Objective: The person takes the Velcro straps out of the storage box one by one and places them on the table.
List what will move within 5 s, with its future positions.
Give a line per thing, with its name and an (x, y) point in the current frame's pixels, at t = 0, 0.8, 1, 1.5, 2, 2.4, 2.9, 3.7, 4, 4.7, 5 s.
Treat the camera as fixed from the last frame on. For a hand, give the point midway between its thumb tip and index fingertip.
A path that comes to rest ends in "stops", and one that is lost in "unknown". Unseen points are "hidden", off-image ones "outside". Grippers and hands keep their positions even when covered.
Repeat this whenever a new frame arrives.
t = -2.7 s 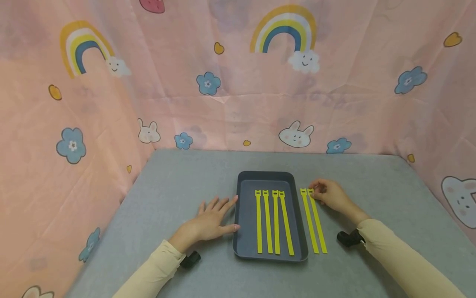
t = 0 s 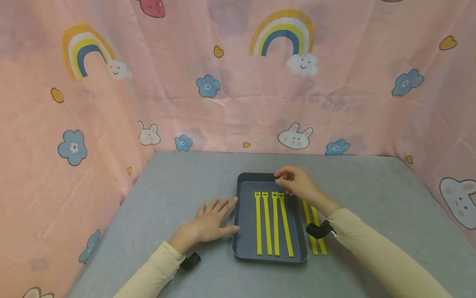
right hand: (282, 178) (269, 185) (268, 187) (266, 191) (265, 193) (264, 194) stops

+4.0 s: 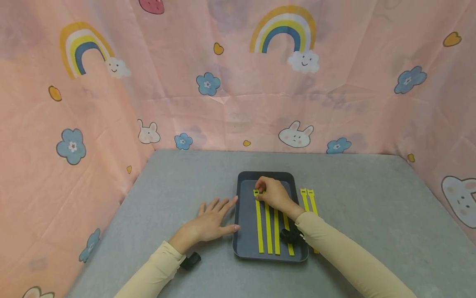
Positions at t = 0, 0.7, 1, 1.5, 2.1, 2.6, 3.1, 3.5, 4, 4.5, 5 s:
yellow Velcro strap: (259, 221) (260, 221) (260, 221) (260, 218) (261, 215) (262, 211) (265, 206) (266, 202) (271, 195) (284, 191) (301, 189)
right hand: (262, 193) (262, 191) (262, 190) (262, 186) (265, 182) (268, 179) (272, 175) (275, 172) (283, 165) (296, 159) (315, 156)

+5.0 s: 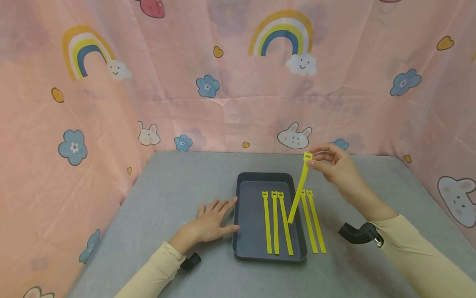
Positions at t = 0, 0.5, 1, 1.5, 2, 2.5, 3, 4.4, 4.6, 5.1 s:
yellow Velcro strap: (300, 189) (314, 191) (327, 198) (335, 207) (334, 216) (331, 215) (329, 216) (326, 220) stops
right hand: (313, 157) (327, 158) (339, 165) (343, 174) (340, 181) (334, 181) (331, 183) (325, 189) stops

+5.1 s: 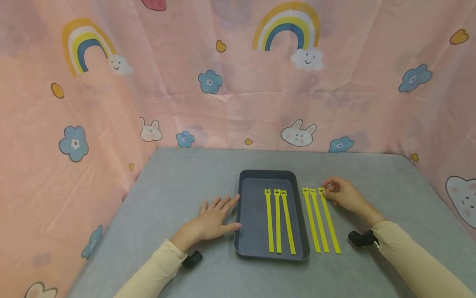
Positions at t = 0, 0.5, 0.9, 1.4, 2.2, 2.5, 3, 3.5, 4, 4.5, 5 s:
right hand: (328, 189) (327, 189) (327, 189) (326, 189) (327, 188) (323, 184) (314, 181) (301, 179) (285, 183) (278, 187) (275, 190)

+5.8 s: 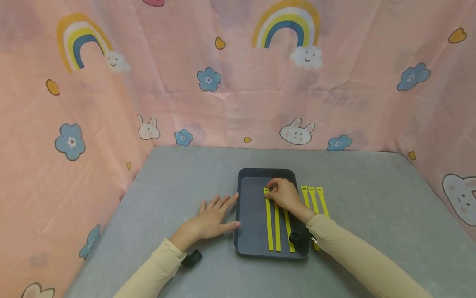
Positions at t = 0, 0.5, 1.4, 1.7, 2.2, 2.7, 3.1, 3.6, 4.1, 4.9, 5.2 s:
yellow Velcro strap: (269, 219) (268, 219) (270, 218) (273, 218) (274, 218) (276, 217) (274, 216) (263, 219) (265, 219) (265, 207) (263, 206)
right hand: (272, 191) (272, 190) (272, 190) (271, 190) (269, 189) (268, 184) (268, 183) (267, 184) (265, 188) (268, 175) (268, 174)

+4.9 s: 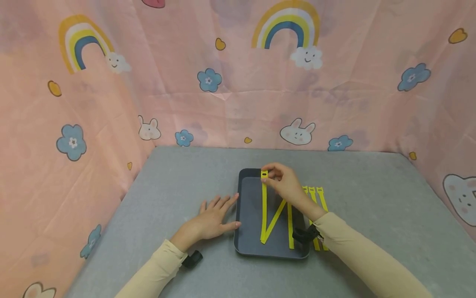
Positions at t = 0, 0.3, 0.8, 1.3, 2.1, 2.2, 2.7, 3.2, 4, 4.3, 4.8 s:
yellow Velcro strap: (265, 207) (263, 206) (264, 208) (263, 212) (266, 203) (267, 200) (270, 196) (279, 192) (309, 193) (322, 193) (347, 200)
right hand: (268, 175) (268, 175) (268, 176) (266, 179) (272, 171) (272, 171) (275, 168) (287, 160) (317, 159) (331, 158) (354, 165)

